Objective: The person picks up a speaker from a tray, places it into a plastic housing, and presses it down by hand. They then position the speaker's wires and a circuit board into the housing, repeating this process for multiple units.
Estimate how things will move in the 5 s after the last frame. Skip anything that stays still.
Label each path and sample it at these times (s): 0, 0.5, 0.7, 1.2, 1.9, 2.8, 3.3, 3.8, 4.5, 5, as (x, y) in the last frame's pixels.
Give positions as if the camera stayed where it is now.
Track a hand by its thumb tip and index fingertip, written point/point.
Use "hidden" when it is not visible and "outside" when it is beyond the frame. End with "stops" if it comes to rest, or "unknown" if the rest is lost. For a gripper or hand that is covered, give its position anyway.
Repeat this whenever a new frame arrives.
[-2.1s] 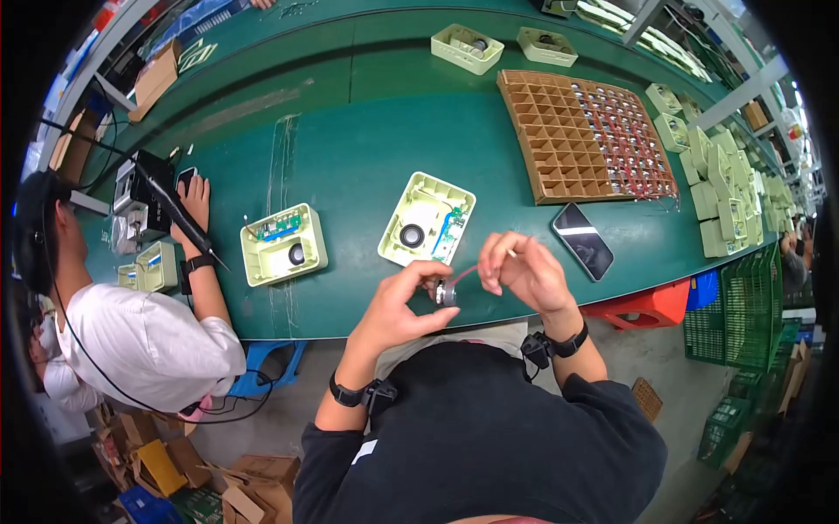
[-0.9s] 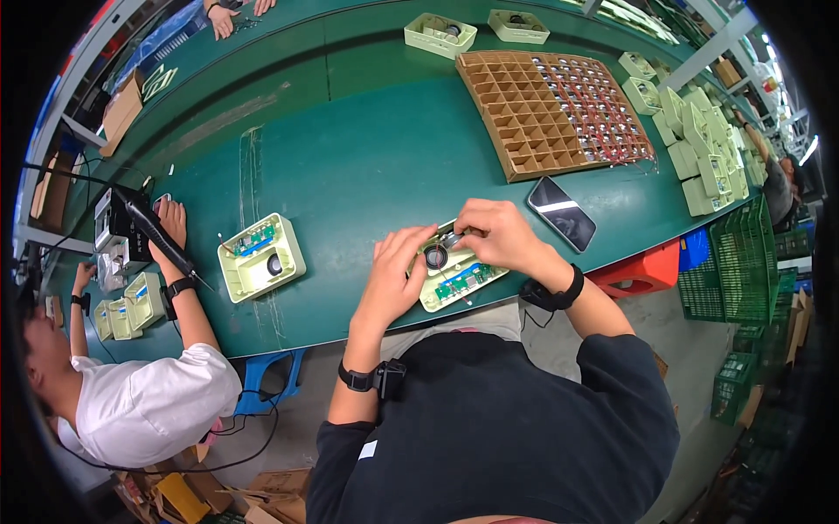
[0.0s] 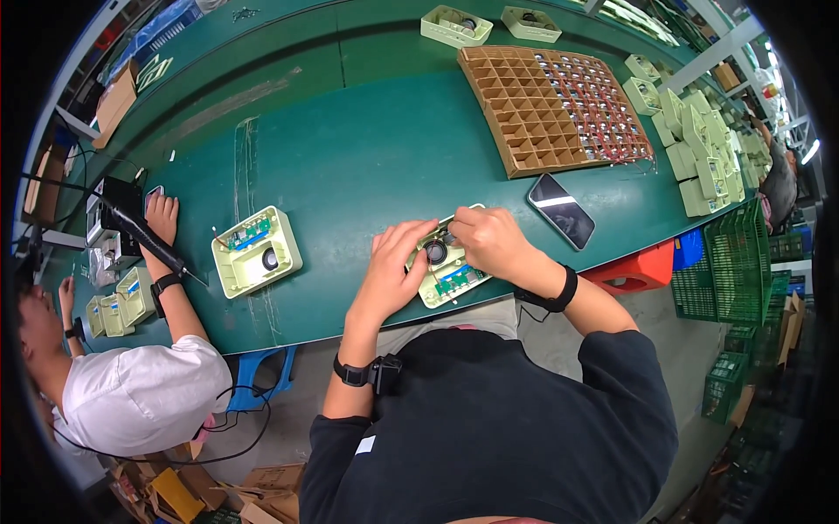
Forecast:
right hand: (461, 239)/(460, 235) (461, 284)/(451, 285) (462, 288)/(454, 287) (451, 292)/(449, 283) (472, 275)/(477, 268) (449, 266)/(456, 258) (472, 230)/(482, 225) (483, 255)/(481, 249) (491, 269)/(490, 263) (474, 274)/(475, 273)

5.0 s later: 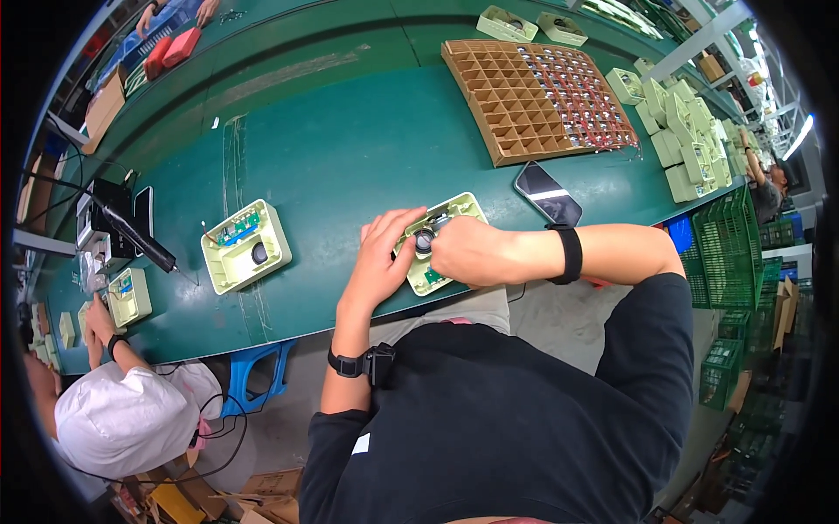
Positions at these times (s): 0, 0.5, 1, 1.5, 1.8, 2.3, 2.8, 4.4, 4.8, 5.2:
pale green plastic housing: (442, 242) (447, 229) (381, 26) stops
pale green plastic housing: (245, 245) (242, 242) (299, 244) (363, 243) (360, 252) (367, 240) (378, 239) (367, 235) (367, 235) (391, 240)
small round speaker with wires: hidden hidden hidden hidden hidden hidden (505, 20) (382, 252) (371, 246) (383, 221)
left hand: (412, 240)/(424, 210) (288, 252)/(280, 237) (323, 273)/(316, 274) (337, 253)/(321, 242) (335, 246)/(329, 232) (372, 217)/(375, 199) (381, 234)/(372, 200) (387, 270)/(380, 222) (379, 273)/(362, 215) (390, 247)/(358, 201)
right hand: (464, 262)/(465, 261) (460, 265)/(456, 249) (474, 34)/(491, 35) (523, 56)/(535, 56) (521, 50)/(527, 61) (512, 57)/(527, 59) (517, 27)/(525, 42) (393, 267)/(400, 249) (386, 247)/(390, 233) (394, 222)/(394, 211)

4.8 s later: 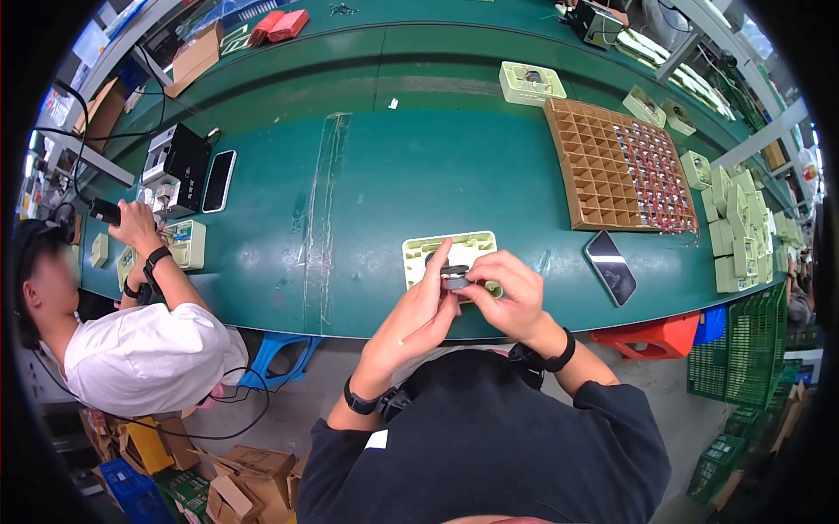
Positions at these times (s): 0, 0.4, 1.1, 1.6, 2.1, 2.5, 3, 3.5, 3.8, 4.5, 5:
pale green plastic housing: (450, 265) (468, 274) (464, 274) (462, 273) (465, 273) (461, 276) (457, 279) (457, 282) (456, 282) (460, 283) (476, 276)
small round speaker with wires: (454, 276) (465, 255) stops
left hand: (451, 301)/(448, 245) (464, 280)/(446, 230) (460, 275)/(443, 230) (460, 278)/(444, 231) (460, 281)/(448, 232) (454, 278)/(447, 228) (454, 274)/(447, 226) (449, 264)/(449, 229) (448, 263)/(448, 230) stops
right hand: (465, 281)/(474, 270) (473, 258)/(476, 249) (478, 258)/(480, 256) (478, 263)/(476, 260) (482, 257)/(478, 254) (457, 276)/(451, 269) (459, 281)/(455, 272) (471, 289)/(474, 282) (473, 291)/(473, 285) (469, 281)/(463, 278) (501, 302)/(494, 294)

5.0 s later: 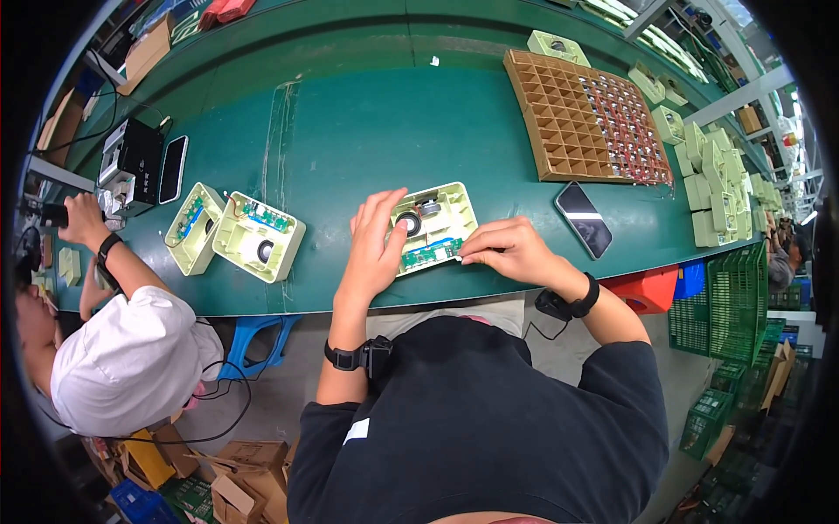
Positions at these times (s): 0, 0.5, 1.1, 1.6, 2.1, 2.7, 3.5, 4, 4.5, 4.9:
pale green plastic housing: (433, 228) (406, 241) (350, 254) (408, 218) (468, 36) stops
pale green plastic housing: (258, 237) (258, 237) (258, 237) (269, 226) (407, 219) (442, 227) (444, 221) (444, 221) (455, 229) (455, 228)
small round speaker with wires: (427, 207) (427, 207) (427, 207) (425, 193) (451, 27) stops
small round speaker with wires: hidden hidden hidden hidden hidden (570, 60) (470, 243) (453, 234) (460, 214) (458, 210)
left hand: (403, 225)/(404, 192) (405, 224)/(404, 192) (406, 223)/(404, 192) (313, 244)/(298, 226) (383, 256)/(371, 222) (419, 245)/(411, 211) (476, 262)/(477, 210) (458, 252)/(460, 206) (452, 231)/(440, 188) (444, 222)/(433, 190)
right hand: (469, 260)/(461, 252) (455, 247)/(456, 243) (462, 244)/(458, 236) (440, 244)/(444, 219) (579, 85)/(595, 95) (597, 55)/(596, 64) (500, 237)/(505, 238) (470, 250)/(475, 222) (466, 220)/(475, 209) (463, 216)/(466, 208)

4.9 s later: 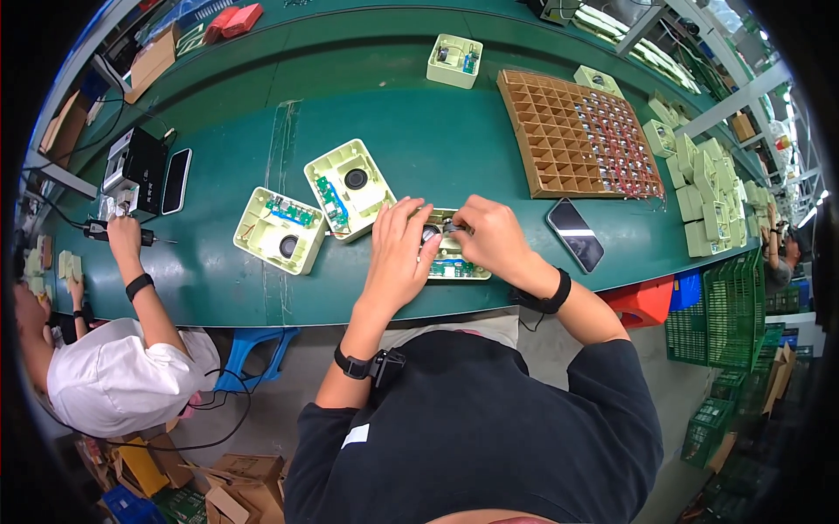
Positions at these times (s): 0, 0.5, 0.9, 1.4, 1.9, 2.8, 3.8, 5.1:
left hand: (438, 238)/(427, 207) (441, 238)/(426, 206) (442, 240)/(428, 205) (410, 259)/(398, 213) (412, 257)/(410, 245) (408, 253)/(407, 249) (408, 256)/(407, 254) (414, 259)/(412, 248)
right hand: (456, 232)/(460, 225) (456, 227)/(456, 223) (457, 231)/(456, 226) (427, 263)/(423, 247) (425, 257)/(422, 248) (445, 266)/(448, 262) (496, 261)/(489, 253) (467, 255)/(471, 244)

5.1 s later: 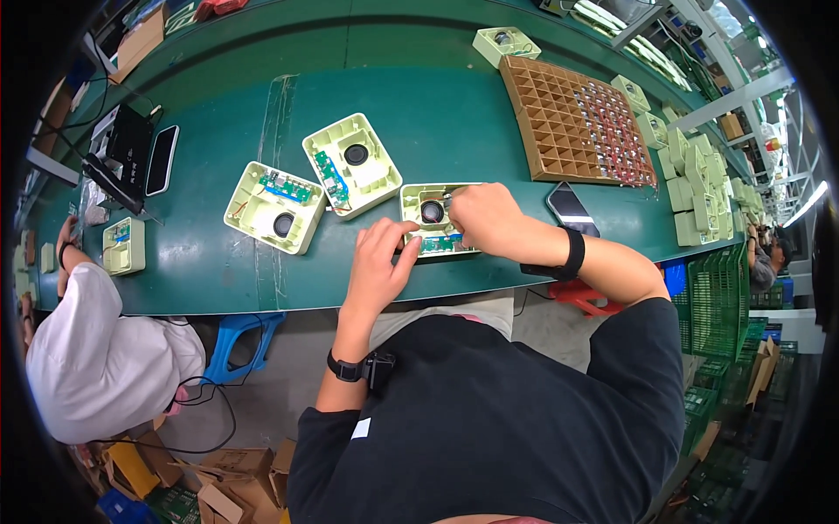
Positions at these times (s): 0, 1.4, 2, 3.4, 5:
pale green plastic housing: (443, 220) (518, 27) stops
pale green plastic housing: (351, 164) (441, 233) (453, 223) (432, 224) (461, 238)
small round speaker with wires: hidden (585, 115) (483, 267) (535, 210) (452, 223)
left hand: (415, 239)/(414, 228) (404, 226)/(397, 223) (475, 269)/(484, 238) (426, 255)/(417, 227) (450, 253)/(438, 188)
right hand: (466, 237)/(471, 226) (587, 102)/(588, 116) (534, 245)/(537, 266) (541, 218)/(539, 205) (457, 245)/(450, 237)

